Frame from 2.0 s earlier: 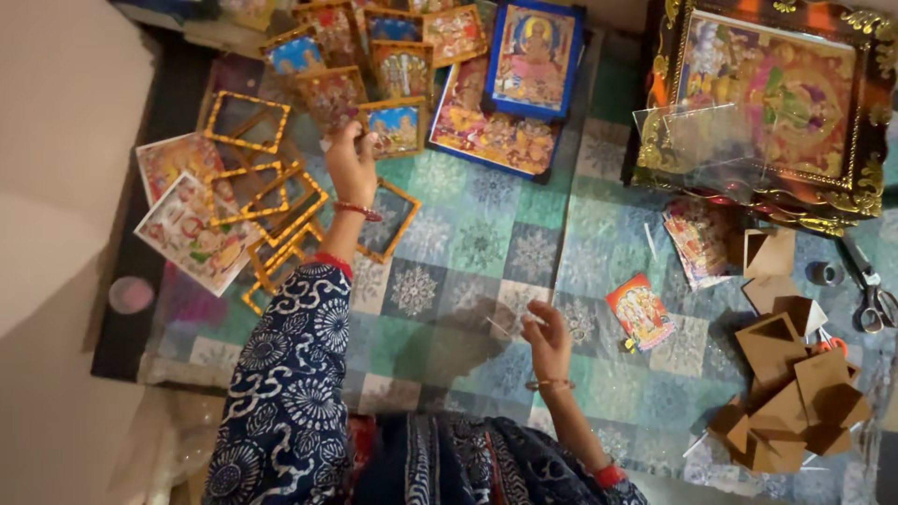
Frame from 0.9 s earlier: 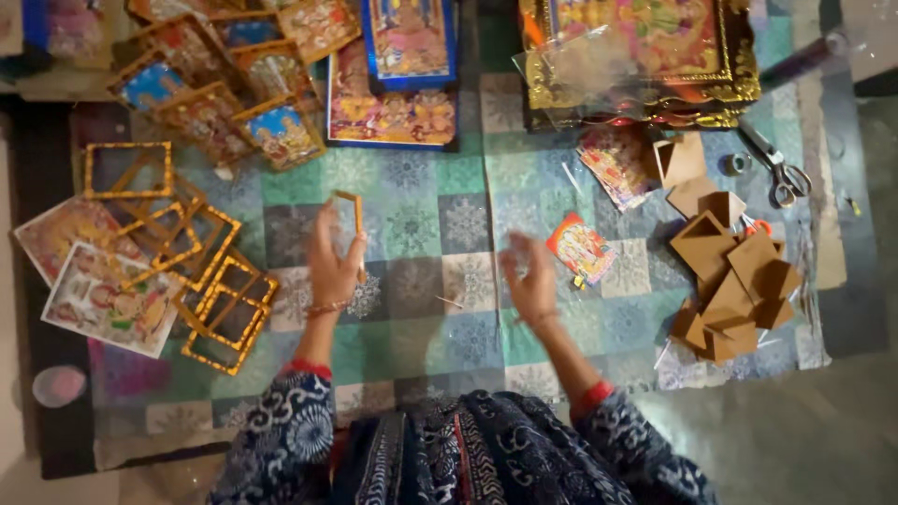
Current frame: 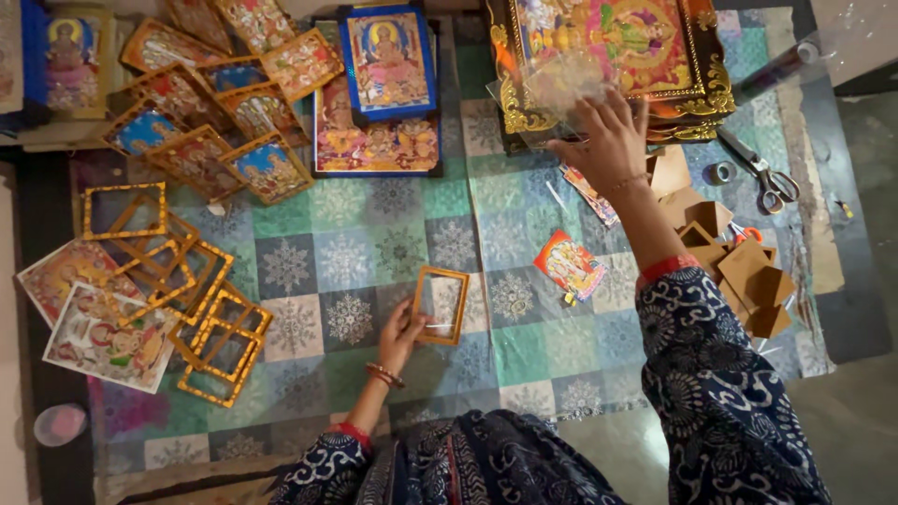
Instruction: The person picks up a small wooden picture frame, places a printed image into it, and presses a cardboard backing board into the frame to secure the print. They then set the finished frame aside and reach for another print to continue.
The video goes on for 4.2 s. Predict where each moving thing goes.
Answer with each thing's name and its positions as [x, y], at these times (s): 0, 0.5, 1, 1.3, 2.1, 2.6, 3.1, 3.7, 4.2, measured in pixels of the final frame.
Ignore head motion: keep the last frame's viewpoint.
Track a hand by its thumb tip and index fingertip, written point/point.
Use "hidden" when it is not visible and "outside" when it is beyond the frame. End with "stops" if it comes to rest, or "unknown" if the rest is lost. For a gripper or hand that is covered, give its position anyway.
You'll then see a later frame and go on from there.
clear plastic sheet: hidden hidden [558, 82] [557, 88] [457, 307] [451, 302] stops
left hand: [422, 313]/[417, 292] [419, 313]/[415, 293] [420, 313]/[418, 295] [423, 312]/[420, 295] [441, 332]/[429, 304] [437, 327]/[425, 297] [433, 327]/[420, 297] [428, 331]/[417, 302] [438, 339]/[422, 309]
right hand: [550, 145]/[581, 100] [496, 116]/[550, 54] [503, 122]/[540, 71] [523, 106]/[530, 79] [481, 311]/[477, 307] [470, 301]/[472, 292] [467, 301]/[473, 293] [461, 297]/[475, 290] [462, 293]/[481, 290]

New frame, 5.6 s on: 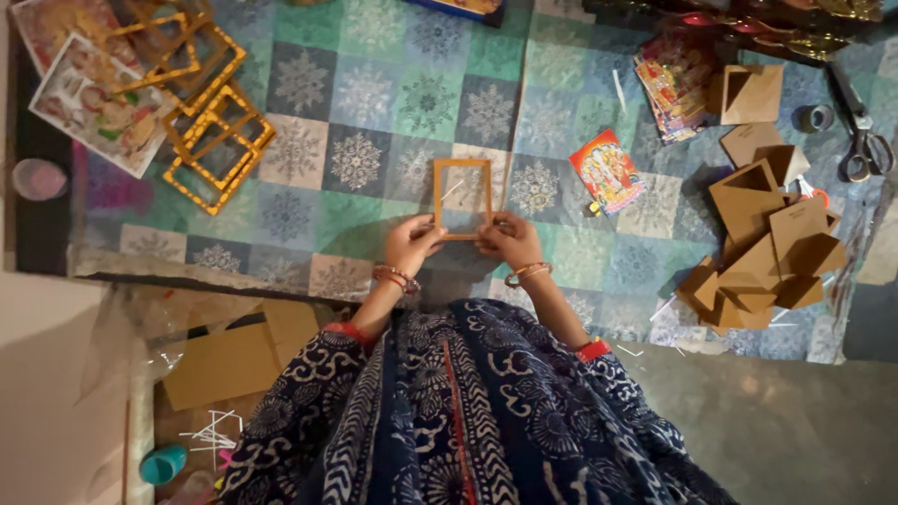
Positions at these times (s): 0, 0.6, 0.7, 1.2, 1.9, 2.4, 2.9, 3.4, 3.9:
small wooden picture frame: [462, 199] [442, 192] [444, 191] [448, 189] [464, 189] [464, 196] stops
clear plastic sheet: [462, 199] [442, 192] [444, 191] hidden hidden hidden hidden hidden hidden
small red deity print with white back: [608, 171] [596, 167] [596, 165] [477, 188] [456, 190] [448, 189] [464, 199] stops
small yellow tape scrap: [593, 208] [537, 205] [528, 205] [487, 203] [469, 205] [465, 218] [483, 220] hidden hidden
left hand: [442, 227]/[438, 214] [425, 223]/[417, 209] [425, 223]/[417, 209] [433, 220]/[429, 201] [443, 224]/[440, 197] [445, 229]/[440, 205] stops
right hand: [482, 224]/[484, 220] [580, 192]/[614, 162] [582, 187]/[617, 159] [504, 194]/[501, 193] [480, 198]/[495, 190] [471, 217]/[476, 208] [520, 233]/[523, 228] [490, 219]/[488, 217] [571, 260]/[561, 252]

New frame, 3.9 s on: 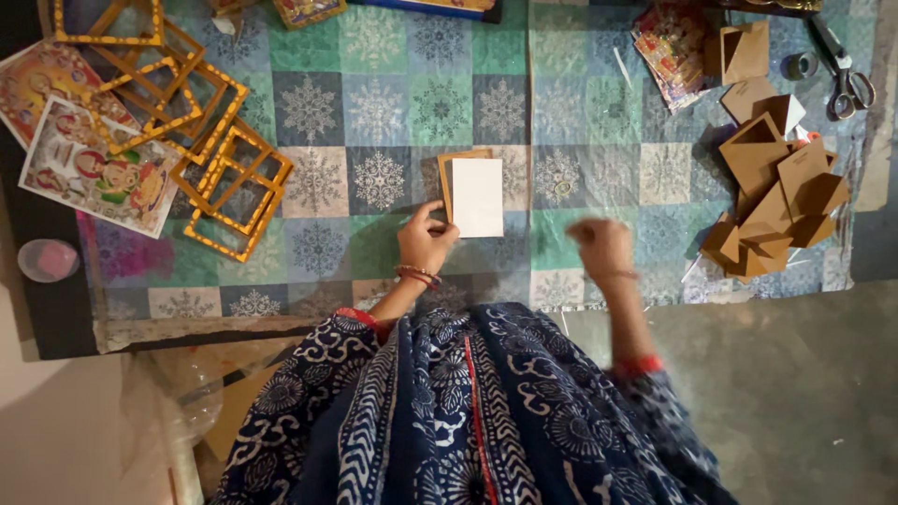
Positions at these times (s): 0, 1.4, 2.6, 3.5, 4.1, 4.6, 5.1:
small wooden picture frame: [466, 191] [467, 186] [474, 198] [472, 208] [473, 211] stops
small red deity print with white back: [477, 196] [472, 187] [475, 198] [474, 207] [474, 211] [474, 216] [475, 221]
left hand: [455, 226]/[443, 204] [453, 219]/[440, 188] [459, 228]/[445, 199] [460, 207]/[463, 176] [462, 214]/[467, 186] stops
right hand: [582, 235]/[570, 228] [494, 213]/[499, 191] [490, 171]/[491, 167] [481, 209]/[482, 178] [464, 253]/[484, 185] [470, 265]/[480, 178] [468, 265]/[479, 188]

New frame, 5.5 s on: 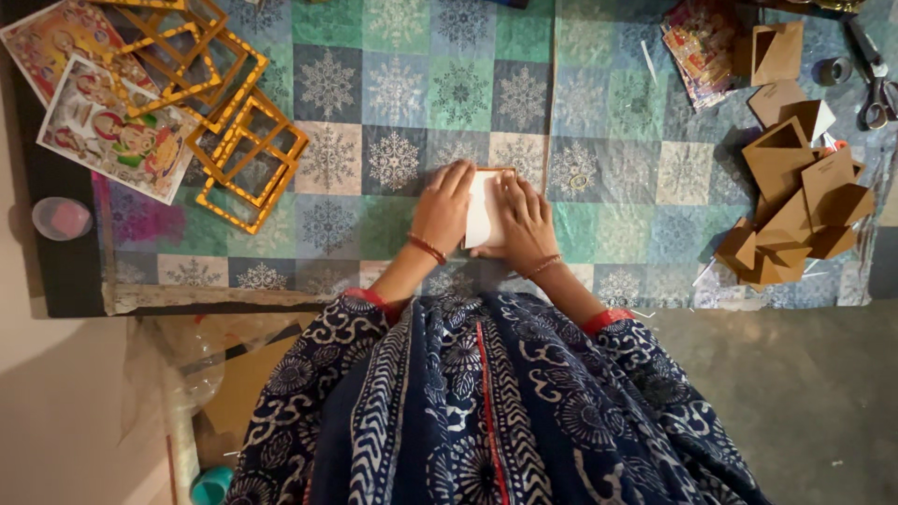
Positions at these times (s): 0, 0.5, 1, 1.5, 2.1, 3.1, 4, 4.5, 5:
small wooden picture frame: [488, 209] [484, 206] [480, 209] [464, 193] [467, 202] [479, 175] [483, 170] stops
small red deity print with white back: [487, 210] [484, 206] [480, 209] [464, 193] [467, 202] [467, 173] [480, 133] stops
brown cardboard backing board with stand: [835, 189] [835, 189] [835, 189] [835, 189] [819, 196] [506, 186] [486, 176] stops
left hand: [472, 195]/[474, 167] [470, 194]/[472, 164] [484, 256]/[473, 187] [467, 240]/[450, 170] [469, 250]/[432, 178] [466, 216]/[442, 170] [451, 206]/[448, 169] stops
right hand: [470, 255]/[501, 180] [479, 228]/[499, 175] [490, 228]/[502, 184] [795, 220]/[860, 207] [827, 208]/[839, 197] [518, 226]/[522, 207] [489, 216]/[492, 190] stops

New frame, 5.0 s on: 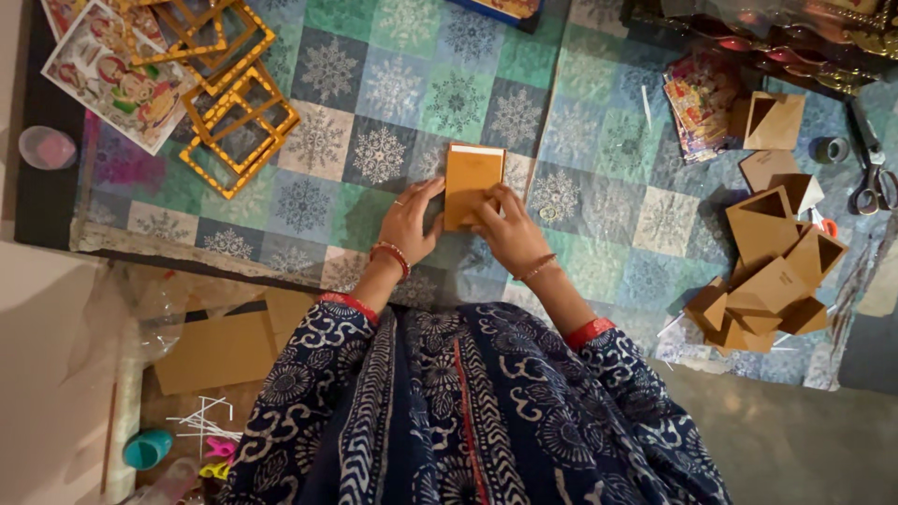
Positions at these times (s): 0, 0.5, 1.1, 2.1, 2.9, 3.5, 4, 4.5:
small wooden picture frame: [474, 184] [475, 184] [478, 172] [476, 168] [475, 168] [491, 190] [482, 210] [467, 198]
brown cardboard backing board with stand: [473, 191] [475, 182] [478, 171] [476, 165] [475, 167] [492, 190] [483, 211] [468, 199]
left hand: [440, 215]/[441, 180] [440, 215]/[443, 182] [454, 211]/[449, 178] [473, 200]/[452, 169] [467, 199]/[454, 172] [461, 197]/[456, 183] [475, 174]/[471, 169] [447, 171]/[452, 161]
right hand: [476, 228]/[479, 207] [481, 220]/[484, 205] [478, 212]/[500, 170] [493, 195]/[491, 188] [500, 196]/[496, 187] [512, 167]/[510, 173] [494, 178]/[493, 174] [493, 185]/[487, 181]

